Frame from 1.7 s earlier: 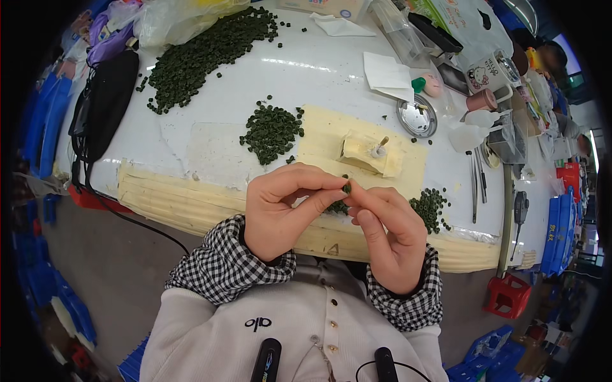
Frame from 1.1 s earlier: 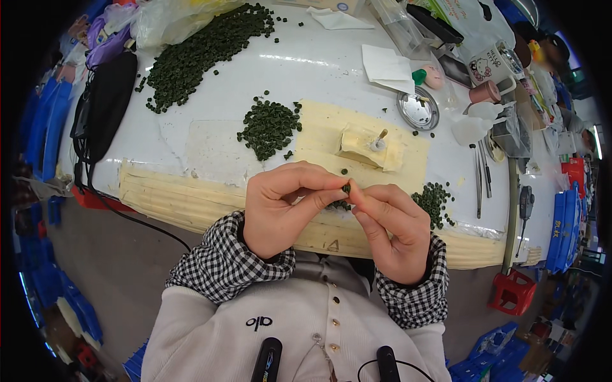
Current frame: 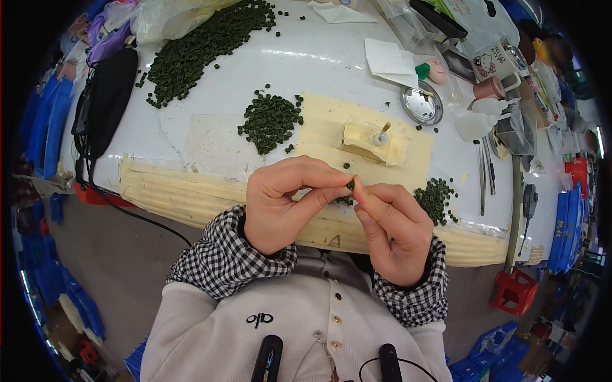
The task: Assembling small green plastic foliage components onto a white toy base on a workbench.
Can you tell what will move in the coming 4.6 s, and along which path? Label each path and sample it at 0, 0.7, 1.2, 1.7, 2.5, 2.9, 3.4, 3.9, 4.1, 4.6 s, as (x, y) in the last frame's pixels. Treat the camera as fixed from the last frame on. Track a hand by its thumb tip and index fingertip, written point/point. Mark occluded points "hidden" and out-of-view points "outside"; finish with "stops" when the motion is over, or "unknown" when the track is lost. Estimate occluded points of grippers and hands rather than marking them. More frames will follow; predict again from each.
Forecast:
small green plastic piece: hidden hidden hidden hidden (288, 152) (304, 165) (360, 191) (357, 185) (362, 193) (362, 195)
small green plastic cap: hidden hidden hidden hidden hidden (396, 195) (390, 200) (371, 192) (369, 191) (365, 194)
left hand: (335, 192)/(347, 177) (333, 194)/(345, 177) (335, 199)/(345, 187) (306, 187)/(319, 179) (283, 156)/(283, 147) (299, 174)/(299, 161) (350, 196)/(360, 184) (347, 198)/(353, 175) (347, 204)/(355, 188) (346, 203)/(356, 191)
right hand: (359, 211)/(355, 181) (360, 212)/(355, 179) (389, 199)/(395, 173) (405, 200)/(408, 189) (390, 205)/(395, 201) (403, 204)/(401, 190) (398, 207)/(384, 187) (372, 198)/(371, 179) (370, 196)/(369, 177) (365, 201)/(366, 178)

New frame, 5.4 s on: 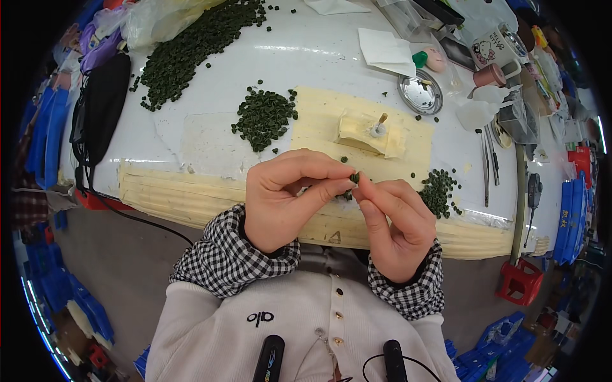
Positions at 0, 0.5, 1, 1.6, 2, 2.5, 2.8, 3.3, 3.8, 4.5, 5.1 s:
glue needle with wooden handle: (382, 119) (382, 119) (382, 119) (382, 119) (382, 119) (382, 119) (380, 120) (377, 167) (376, 165) (389, 128) (389, 128)
small green plastic piece: (353, 178) (354, 178) (353, 176) (351, 177) (351, 178) (350, 173) (349, 173) (350, 175) (351, 175) (343, 167) (346, 171)
small green plastic cap: (357, 178) (357, 178) (356, 176) (354, 177) (354, 177) (353, 173) (352, 173) (353, 175) (354, 175) (347, 167) (349, 171)
left hand: (338, 188)/(347, 172) (339, 188)/(348, 172) (340, 188)/(348, 170) (337, 188)/(345, 173) (339, 190)/(347, 174) (339, 186)/(344, 169) (337, 188)/(344, 169) (336, 188)/(346, 169) (337, 187)/(346, 168) (333, 179)/(336, 161) (335, 182)/(344, 165)
right hand: (361, 205)/(361, 174) (360, 206)/(359, 177) (362, 203)/(360, 174) (358, 204)/(355, 176) (359, 202)/(355, 179) (404, 134)/(410, 114) (388, 124)/(394, 120) (387, 153)/(386, 150) (396, 151)/(390, 148) (388, 166)/(387, 146) (364, 200)/(353, 170)

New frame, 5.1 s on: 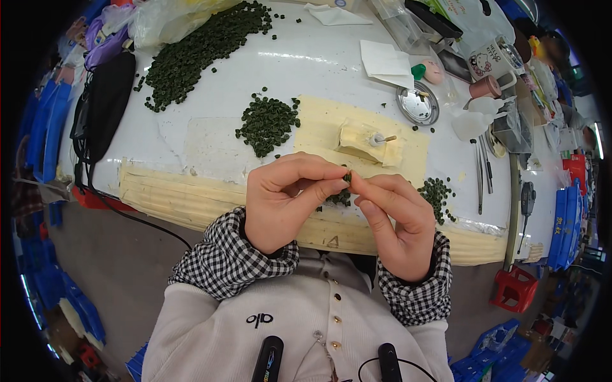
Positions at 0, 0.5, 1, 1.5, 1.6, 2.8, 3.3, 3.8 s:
small green plastic piece: (346, 178) (329, 195) hidden hidden hidden hidden hidden hidden
small green plastic cap: (349, 178) (331, 195) hidden hidden hidden hidden hidden hidden
small green plastic piece: hidden hidden (285, 138) (279, 146) (281, 151) (361, 191) (359, 196) (355, 181)
small green plastic cap: hidden hidden hidden (384, 197) (384, 198) (364, 191) (361, 196) (358, 181)
left hand: (336, 188)/(344, 172) (317, 200)/(324, 189) (278, 145)/(277, 137) (270, 153)/(271, 145) (275, 158)/(276, 148) (347, 195)/(357, 182) (348, 192)/(358, 186) (339, 186)/(347, 175)
right hand: (363, 206)/(353, 177) (401, 197)/(403, 188) (401, 194)/(407, 190) (392, 205)/(393, 194) (390, 207)/(389, 194) (364, 200)/(368, 180) (363, 204)/(365, 185) (354, 207)/(358, 174)

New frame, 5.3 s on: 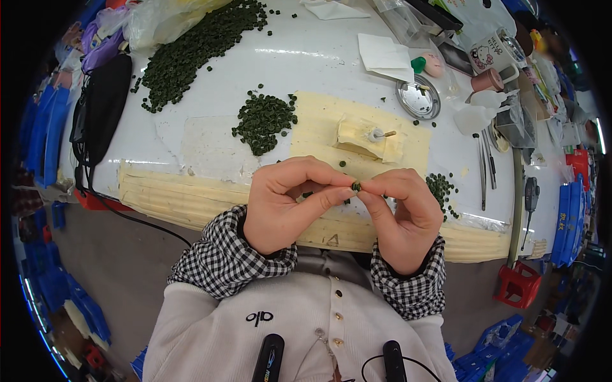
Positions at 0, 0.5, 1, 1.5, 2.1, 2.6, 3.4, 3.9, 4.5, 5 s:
glue needle with wooden handle: (389, 134) (389, 134) (389, 134) (424, 158) (382, 174) (408, 150) (381, 125) stops
small green plastic piece: (354, 186) (354, 190) (343, 178) stops
small green plastic cap: (358, 186) (358, 190) (346, 178) stops
left hand: (341, 195)/(348, 184) (340, 198)/(349, 185) (331, 190)/(337, 174) (329, 188)/(336, 176) (335, 191)/(340, 179) (335, 189)/(340, 175) (331, 185)/(339, 171) (333, 189)/(340, 175) stops
right hand: (363, 194)/(366, 182) (364, 196)/(364, 186) (410, 151)/(416, 128) (422, 158)/(428, 148) (385, 173)/(383, 165) (405, 151)/(407, 139) (365, 204)/(354, 175) (363, 206)/(351, 178) stops

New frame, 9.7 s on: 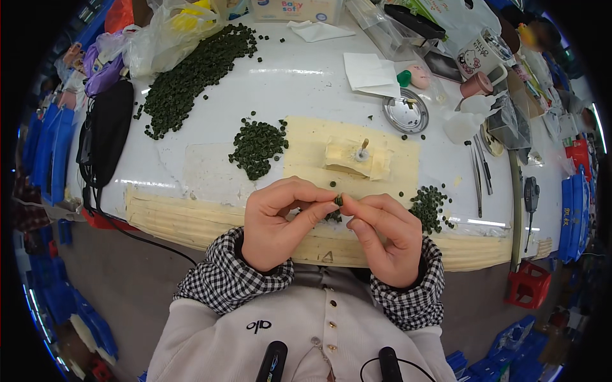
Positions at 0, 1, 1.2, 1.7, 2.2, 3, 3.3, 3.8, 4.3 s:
small green plastic piece: hidden hidden hidden hidden hidden hidden (280, 183) (336, 206) (334, 204)
small green plastic cap: hidden hidden hidden hidden hidden hidden (377, 212) (356, 211) (355, 209)
left hand: (326, 210)/(332, 196) (329, 215)/(334, 203) (328, 214)/(332, 205) (329, 212)/(335, 197) (329, 213)/(335, 200) (265, 185)/(263, 179) (273, 191)/(272, 182) (325, 212)/(333, 200) (323, 208)/(333, 196)
right hand: (354, 222)/(347, 198) (350, 222)/(348, 205) (349, 225)/(346, 206) (353, 224)/(350, 200) (352, 223)/(349, 201) (385, 213)/(390, 211) (379, 218)/(385, 212) (355, 224)/(354, 205) (355, 218)/(351, 201)

